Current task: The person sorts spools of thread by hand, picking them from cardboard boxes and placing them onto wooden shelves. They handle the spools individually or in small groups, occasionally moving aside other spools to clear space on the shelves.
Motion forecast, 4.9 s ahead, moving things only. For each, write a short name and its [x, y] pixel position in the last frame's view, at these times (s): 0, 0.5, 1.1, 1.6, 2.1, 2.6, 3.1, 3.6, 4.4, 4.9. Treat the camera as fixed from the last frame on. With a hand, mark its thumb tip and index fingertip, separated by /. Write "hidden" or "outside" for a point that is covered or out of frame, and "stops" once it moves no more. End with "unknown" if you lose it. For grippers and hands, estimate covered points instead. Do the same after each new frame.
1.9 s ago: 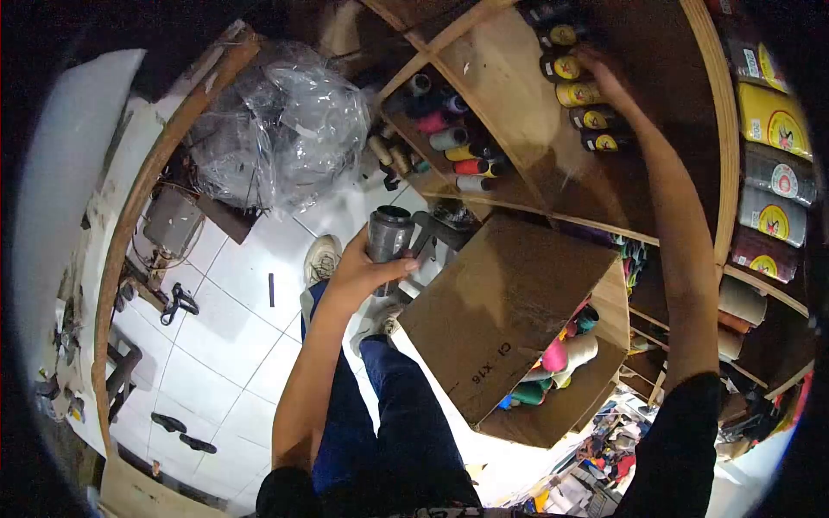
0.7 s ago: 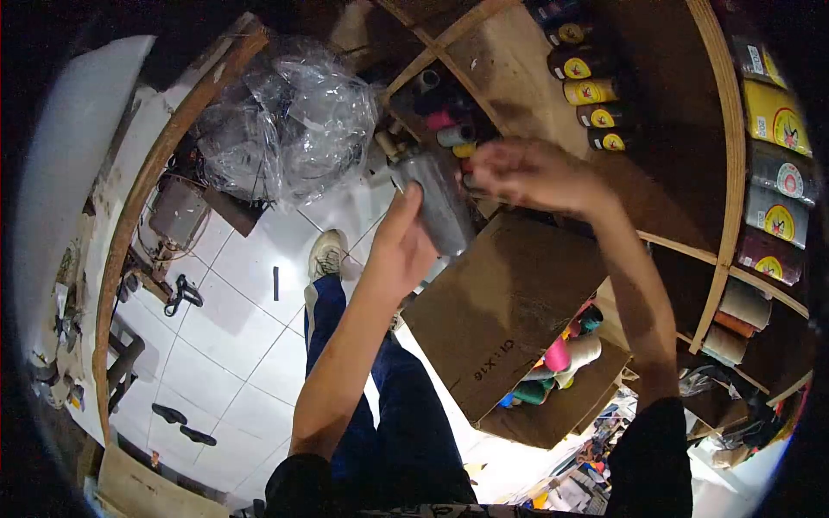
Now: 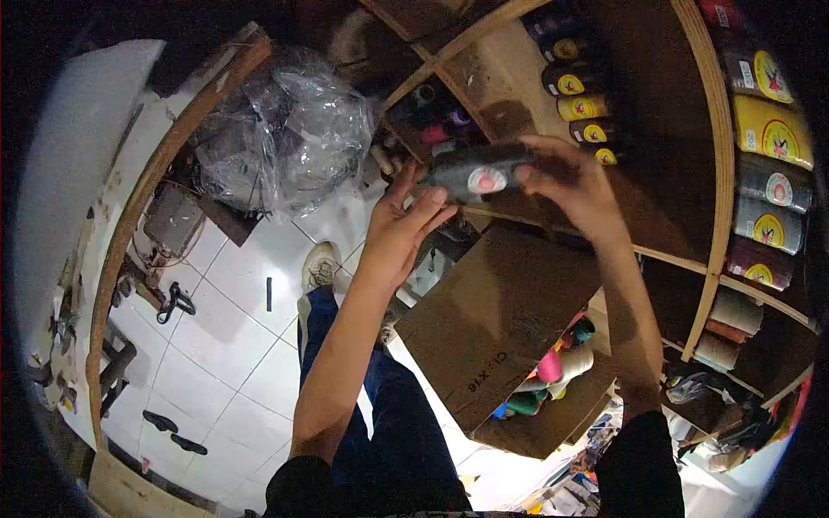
dark gray thread spool with white label: [479, 175] [556, 50] hidden hidden hidden hidden hidden hidden hidden hidden
black wrapped thread spool: hidden hidden hidden [543, 405] [543, 405] [556, 394] [621, 413] [634, 412] [629, 422] [637, 435]
brown wrapped thread spool: hidden hidden hidden [590, 426] [565, 399] [546, 377] [597, 388] [600, 391] [589, 399] [605, 357]
gray thread spool with white label: hidden hidden hidden [548, 398] [548, 398] [548, 398] [548, 398] [546, 395] [624, 416] [656, 418]
black wrapped thread spool: hidden hidden hidden hidden [566, 416] [566, 416] [566, 416] [581, 421] [613, 432] [655, 447]
left hand: [438, 191]/[429, 166] [448, 230]/[409, 189] [507, 278]/[509, 237] [645, 427]/[648, 418] [603, 419]/[605, 415] [600, 406]/[600, 399] [610, 421]/[608, 396] [634, 434]/[629, 397] [625, 440]/[618, 401] [616, 447]/[624, 398]
right hand: [524, 171]/[527, 139] [553, 36]/[574, 24] [620, 277]/[622, 244] [622, 427]/[618, 422] [524, 390]/[532, 374] [546, 399]/[565, 378] [620, 421]/[614, 401] [550, 400]/[550, 390] [620, 425]/[621, 410] [645, 420]/[672, 406]

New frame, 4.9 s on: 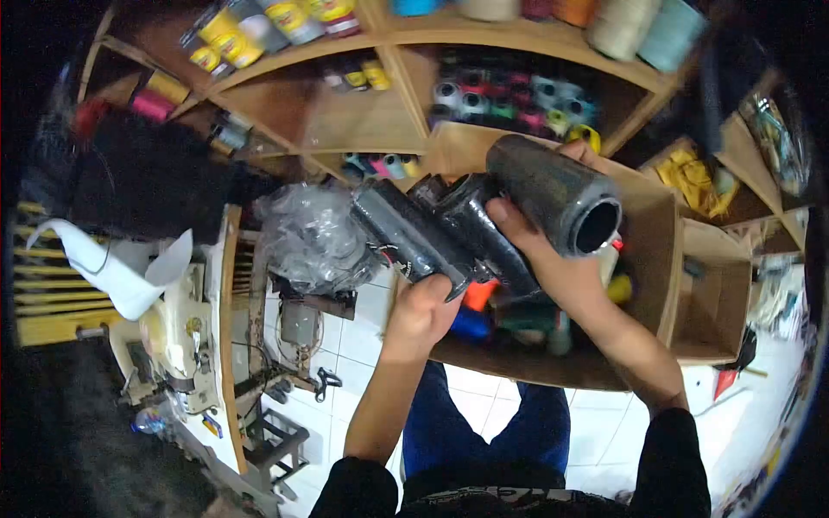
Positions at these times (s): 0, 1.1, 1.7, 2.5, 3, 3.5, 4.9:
black wrapped thread spool: [412, 238] [343, 107] [348, 113] [349, 112] [351, 110] [342, 116] [352, 118]
gray thread spool with white label: [553, 194] [335, 80] [308, 94] [315, 83] stops
black wrapped thread spool: [490, 236] hidden hidden hidden hidden [409, 115] [408, 99]
left hand: [441, 280]/[447, 215] [376, 115]/[345, 116] [387, 120]/[341, 113] [385, 119]/[342, 115] [382, 120]/[340, 114] [368, 126]/[330, 114] [370, 126]/[321, 113]
right hand: [485, 212]/[557, 149] [320, 98]/[346, 79] [312, 89]/[297, 77] [315, 79]/[306, 67] [361, 101]/[375, 89] [393, 130]/[416, 119] [355, 110]/[374, 106]

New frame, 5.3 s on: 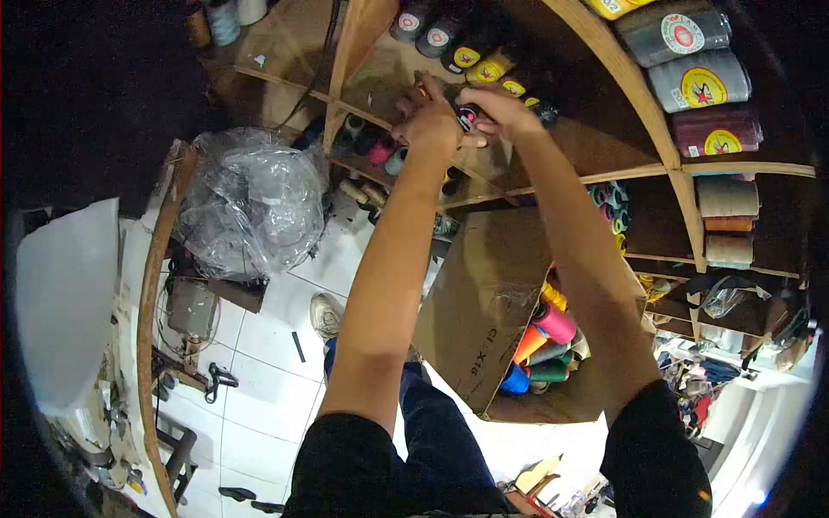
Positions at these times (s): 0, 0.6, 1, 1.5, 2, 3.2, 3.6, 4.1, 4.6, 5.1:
black wrapped thread spool: [468, 115] [503, 99] [504, 100] [499, 107] [493, 113] stops
brown wrapped thread spool: hidden [431, 90] [449, 102] [474, 101] [462, 99] [476, 88] stops
left hand: [480, 140]/[422, 79] [432, 117]/[414, 81] [456, 115]/[437, 87] [468, 129]/[446, 89] [453, 133]/[435, 89] [372, 297]/[369, 288] [383, 315]/[378, 302] [373, 306]/[366, 291] [372, 298]/[365, 286] [373, 292]/[367, 280]
right hand: [462, 96]/[464, 98] [507, 103]/[526, 90] [508, 99]/[530, 90] [480, 105]/[479, 78] [482, 99]/[460, 81] [455, 102]/[455, 76] [437, 170]/[439, 157] [429, 167]/[437, 155] [441, 150]/[449, 148] [433, 161]/[442, 160]

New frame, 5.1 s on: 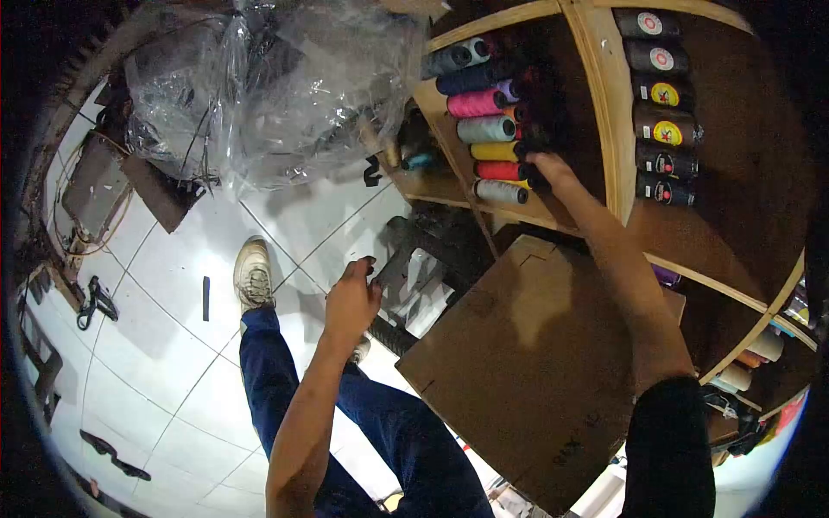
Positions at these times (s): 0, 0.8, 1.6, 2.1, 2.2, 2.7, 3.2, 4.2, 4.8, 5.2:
navy thread spool with yellow label: hidden [557, 163] [680, 100] [661, 97] stops
slate gray wrapped thread spool: hidden hidden hidden hidden hidden hidden hidden [495, 77] [591, 173] [659, 75]
left hand: [375, 284]/[371, 262] [372, 287]/[366, 265] [389, 295]/[389, 270] [393, 293]/[389, 272] [393, 291]/[389, 271] [388, 289]/[387, 265] [391, 279]/[385, 252] [395, 286]/[391, 265] [401, 293]/[398, 269] [404, 293]/[401, 272]
right hand: [524, 155]/[525, 160] [553, 167]/[568, 182] [712, 99]/[708, 124] [689, 93]/[685, 95] [698, 92]/[702, 79] [511, 64]/[520, 45] [502, 62]/[511, 33] [545, 82]/[526, 74] [657, 231]/[669, 170] [714, 130]/[716, 111]

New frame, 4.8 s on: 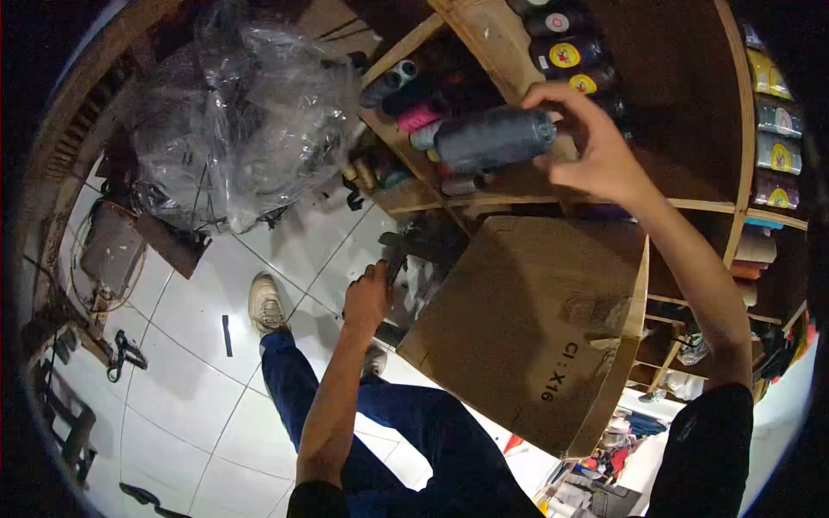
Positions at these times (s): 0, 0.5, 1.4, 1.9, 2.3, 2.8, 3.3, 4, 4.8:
slate gray wrapped thread spool: [495, 139] [546, 37] [548, 30] stops
red thread spool with yellow label: hidden hidden hidden hidden hidden hidden [505, 91] [377, 357] [397, 287]
left hand: [388, 286]/[381, 266] [392, 287]/[385, 269] [395, 284]/[392, 266] [394, 284]/[389, 267] [393, 288]/[388, 271] [376, 273]/[376, 256] [382, 273]/[378, 258] [377, 271]/[371, 262] [384, 282]/[382, 274]
right hand: [545, 159]/[528, 107] [601, 61]/[589, 43] [571, 30]/[570, 3] [574, 18]/outside [459, 147]/[454, 139] [475, 98]/[479, 94] [487, 89]/[482, 90] [392, 339]/[395, 338] [388, 293]/[407, 278]

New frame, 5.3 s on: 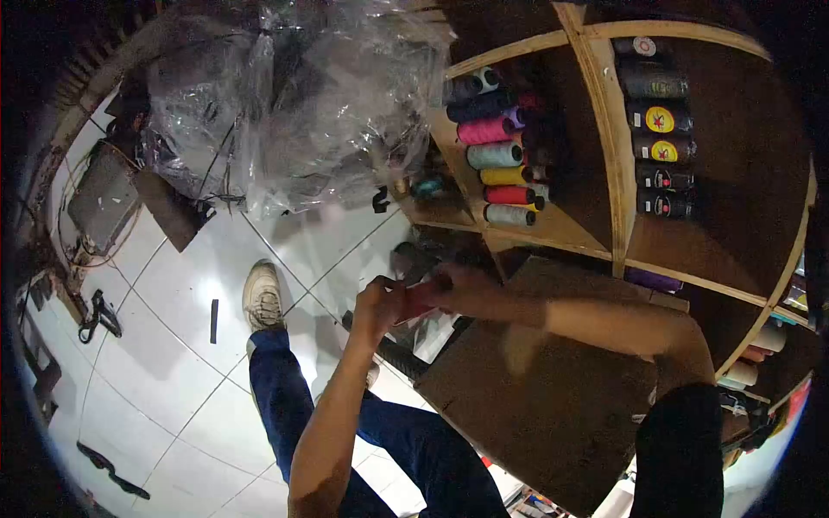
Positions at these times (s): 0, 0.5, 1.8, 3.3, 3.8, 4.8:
red thread spool with yellow label: [417, 299] [574, 201] [649, 55] [646, 51] [783, 138] hidden
left hand: [400, 283]/[394, 287] [400, 282]/[399, 283] [410, 292]/[405, 288] [395, 307]/[391, 305] [371, 363]/[375, 352] [669, 506]/[674, 498]
right hand: [423, 304]/[435, 280] [589, 236]/[596, 159] [661, 54]/[666, 61] [652, 53]/[665, 44] [763, 256]/[759, 215] outside/[616, 514]

